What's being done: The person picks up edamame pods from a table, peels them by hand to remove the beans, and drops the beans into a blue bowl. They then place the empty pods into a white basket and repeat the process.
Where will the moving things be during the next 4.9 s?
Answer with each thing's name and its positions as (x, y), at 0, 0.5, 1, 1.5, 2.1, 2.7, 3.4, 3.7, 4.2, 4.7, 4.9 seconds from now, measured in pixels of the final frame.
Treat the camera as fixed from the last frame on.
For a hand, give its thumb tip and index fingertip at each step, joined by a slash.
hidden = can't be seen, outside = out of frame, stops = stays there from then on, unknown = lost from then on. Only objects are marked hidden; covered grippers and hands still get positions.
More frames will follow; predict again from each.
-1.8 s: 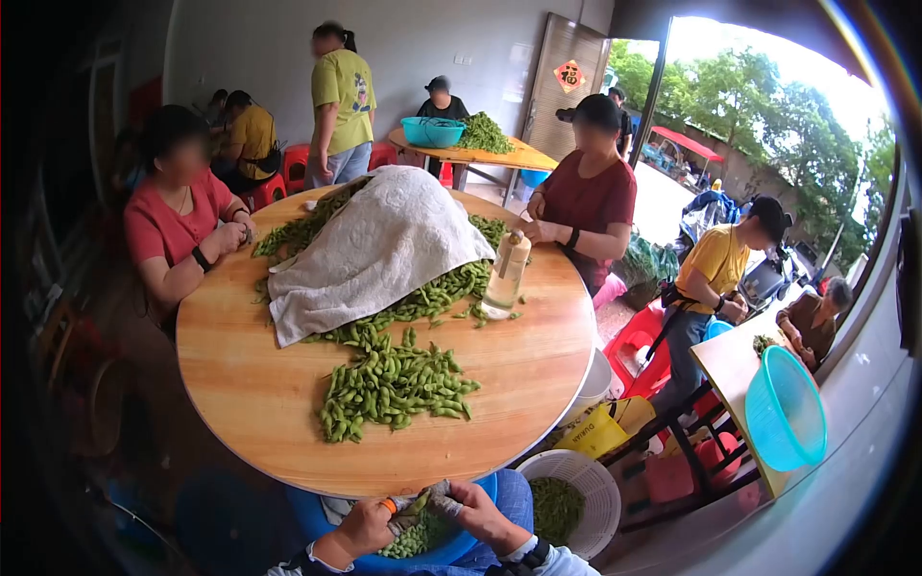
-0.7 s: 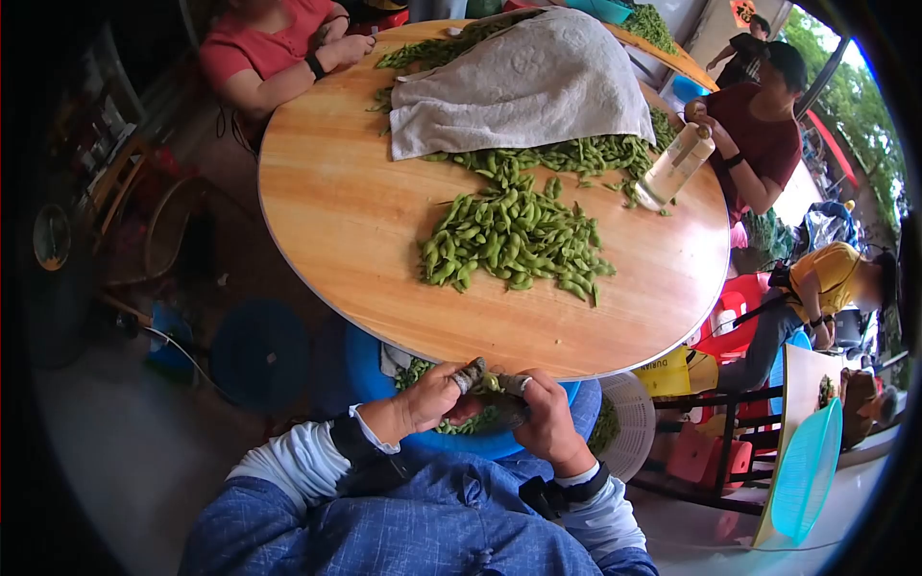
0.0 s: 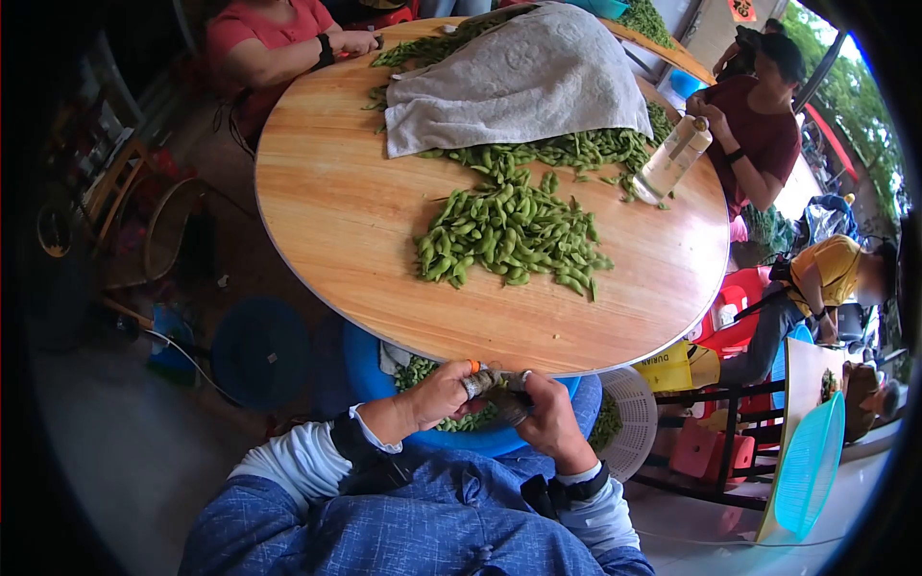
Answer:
green edamame pod: (498, 383) (492, 387) (475, 400) (487, 402) hidden hidden hidden hidden hidden hidden hidden
green edamame pod: hidden hidden hidden hidden hidden hidden (534, 360) (529, 365) (522, 373) (513, 377) (505, 374)
left hand: (491, 373)/(508, 378) (481, 385)/(497, 386) (463, 407)/(481, 401) (469, 406)/(482, 382) (526, 302)/(529, 292) (535, 269)/(530, 269) (528, 361)/(533, 351) (521, 389)/(516, 375) (483, 387)/(493, 371) (504, 397)/(506, 379) (483, 365)/(496, 364)
right hand: (506, 406)/(508, 391) (505, 412)/(503, 397) (493, 418)/(492, 407) (489, 427)/(487, 409) (626, 425)/(624, 423) (589, 413)/(589, 401) (566, 367)/(550, 345) (557, 369)/(548, 347) (541, 385)/(525, 375) (528, 392)/(517, 378) (519, 392)/(507, 372)

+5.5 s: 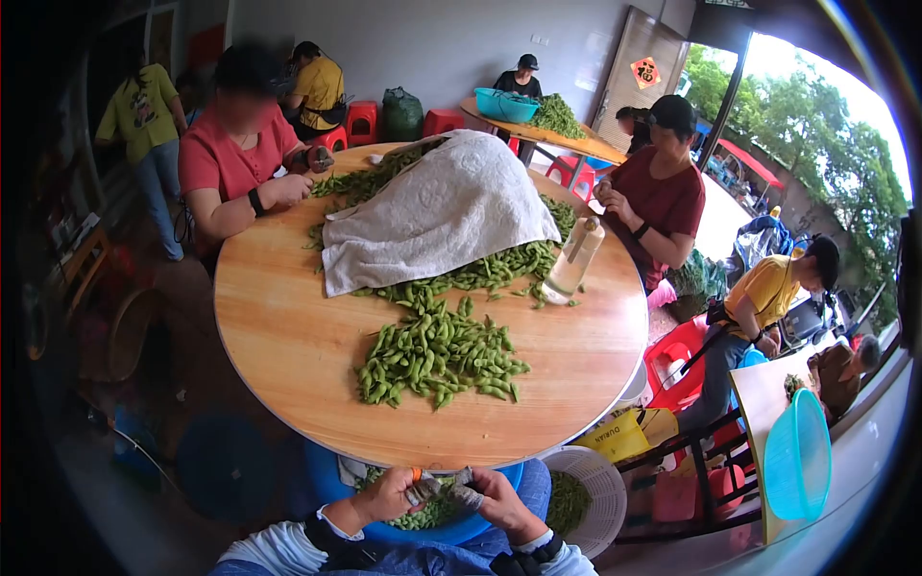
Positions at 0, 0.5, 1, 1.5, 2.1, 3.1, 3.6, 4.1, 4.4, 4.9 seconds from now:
handful of green edamame pods: hidden hidden hidden hidden (424, 332) (413, 460) (435, 471) (437, 478) (439, 484) (445, 466)
left hand: (437, 488)/(446, 491) (421, 494)/(426, 494) (416, 500)/(424, 493) (440, 375)/(446, 364) (436, 347)/(435, 348) (425, 439)/(429, 409) (431, 459)/(434, 432) (436, 460)/(429, 443) (428, 479)/(443, 482) (437, 482)/(438, 462)
right hand: (454, 493)/(443, 481) (444, 500)/(446, 494) (455, 497)/(454, 496) (575, 502)/(575, 504) (544, 497)/(544, 498) (449, 465)/(442, 449) (447, 471)/(438, 458) (444, 482)/(435, 465) (461, 482)/(450, 469) (469, 468)/(456, 466)

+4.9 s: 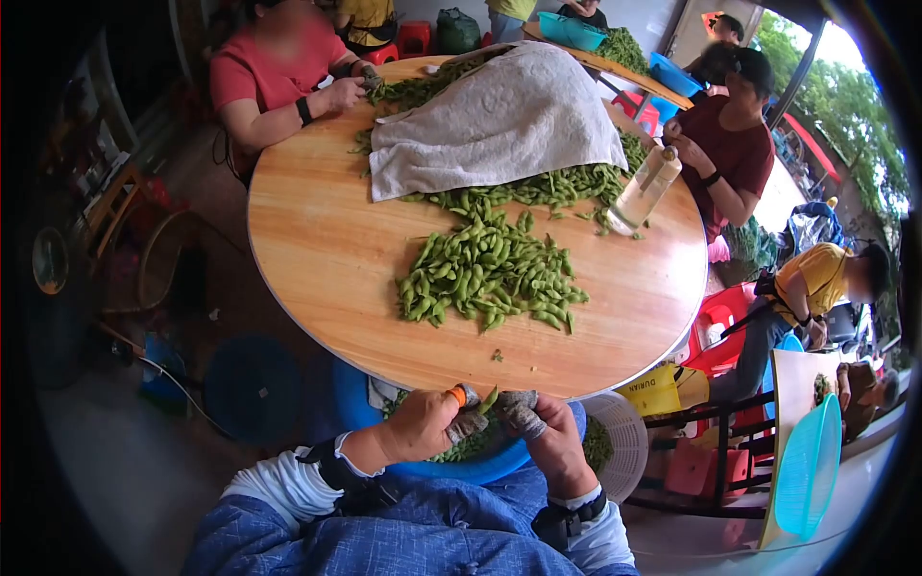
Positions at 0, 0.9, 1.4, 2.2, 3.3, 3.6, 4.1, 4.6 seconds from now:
handful of green edamame pods: (488, 402) (491, 412) (490, 415) (469, 408) (474, 419) (464, 414) (474, 422) (480, 414)
left hand: (477, 419)/(481, 395) (464, 416)/(455, 410) (464, 428)/(447, 420) (445, 391)/(456, 403) (469, 428)/(477, 408) (458, 423)/(466, 413) (469, 425)/(480, 420) (469, 425)/(477, 404)
right hand: (517, 408)/(502, 403) (507, 415)/(498, 408) (504, 417)/(495, 412) (492, 416)/(479, 402) (484, 420)/(485, 426) (475, 425)/(470, 423) (493, 421)/(492, 421) (495, 419)/(488, 397)

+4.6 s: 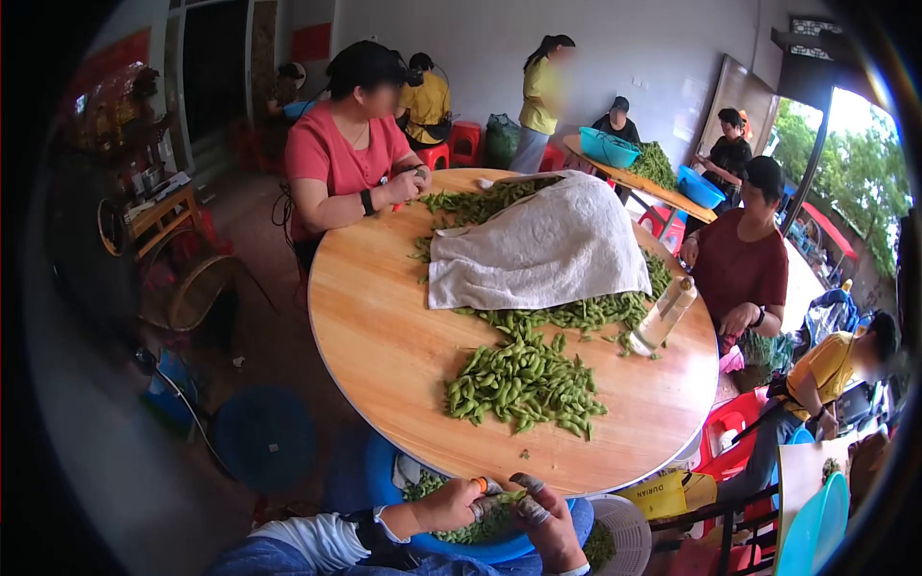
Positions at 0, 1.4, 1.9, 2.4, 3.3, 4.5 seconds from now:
left hand: (498, 505)/(506, 489) (501, 499)/(507, 509) (498, 498)/(510, 496) (497, 499)/(501, 505) (502, 503)/(510, 507) (509, 507)/(515, 509)

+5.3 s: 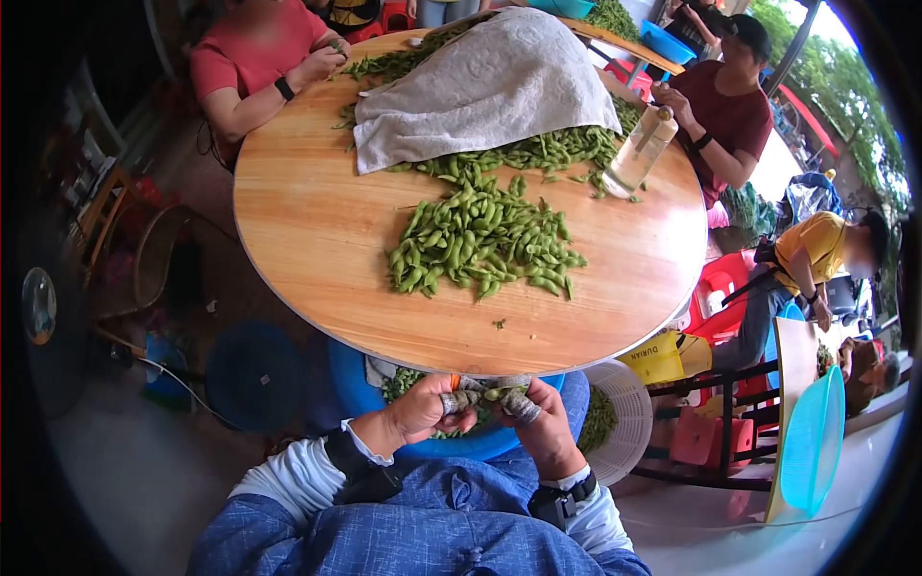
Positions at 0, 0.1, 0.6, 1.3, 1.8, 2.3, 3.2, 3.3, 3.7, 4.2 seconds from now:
handful of green edamame pods: (493, 395) (492, 393) (482, 399) (506, 413) hidden hidden hidden hidden hidden hidden
left hand: (472, 391)/(489, 396) (471, 391)/(487, 396) (476, 402)/(483, 406) (437, 403)/(441, 406) (397, 395)/(406, 383) (422, 405)/(422, 392) (411, 437)/(407, 433) (405, 442)/(405, 436) (455, 281)/(467, 265) (440, 248)/(437, 249)
right hand: (515, 397)/(501, 385) (514, 396)/(500, 386) (491, 402)/(478, 389) (504, 410)/(499, 401) (608, 426)/(611, 422) (487, 382)/(486, 367) (525, 396)/(522, 394) (580, 398)/(575, 405) (598, 427)/(596, 423) (563, 424)/(562, 413)

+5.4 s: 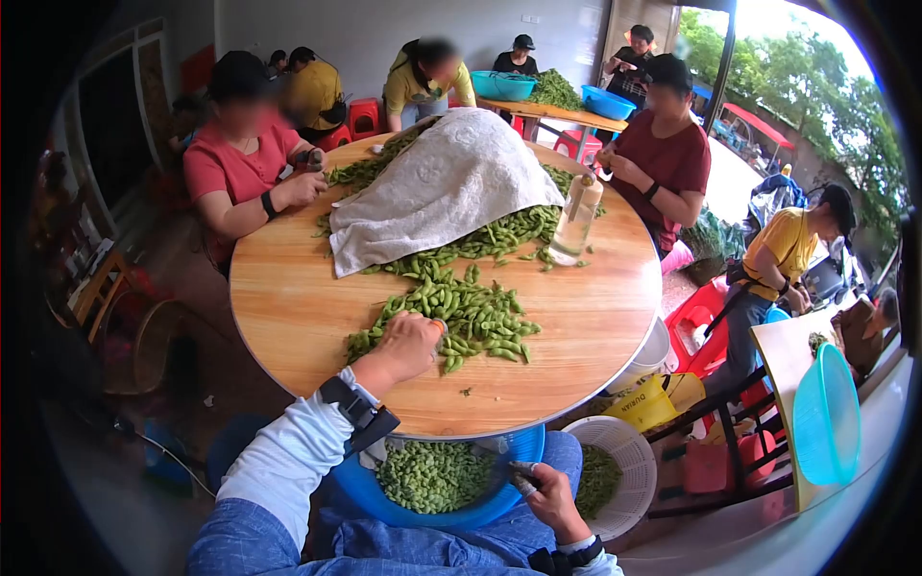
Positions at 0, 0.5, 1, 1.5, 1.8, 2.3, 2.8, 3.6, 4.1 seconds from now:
handful of green edamame pods: (422, 336) (443, 446) (422, 480) (433, 450) (444, 453) (443, 458) (448, 465) (448, 459) (445, 457)
left hand: (435, 343)/(437, 335) (443, 460)/(437, 447) (423, 484)/(434, 490) (432, 467)/(427, 456) (424, 479)/(420, 462) (420, 476)/(423, 463) (436, 477)/(437, 471) (432, 473)/(425, 463) (427, 459)/(435, 473)
right hand: (517, 482)/(514, 470) (459, 450)/(448, 430) (445, 480)/(432, 468) (461, 461)/(449, 452) (461, 460)/(451, 457) (455, 461)/(448, 455) (459, 466)/(451, 463) (459, 460)/(450, 456) (456, 465)/(443, 454)

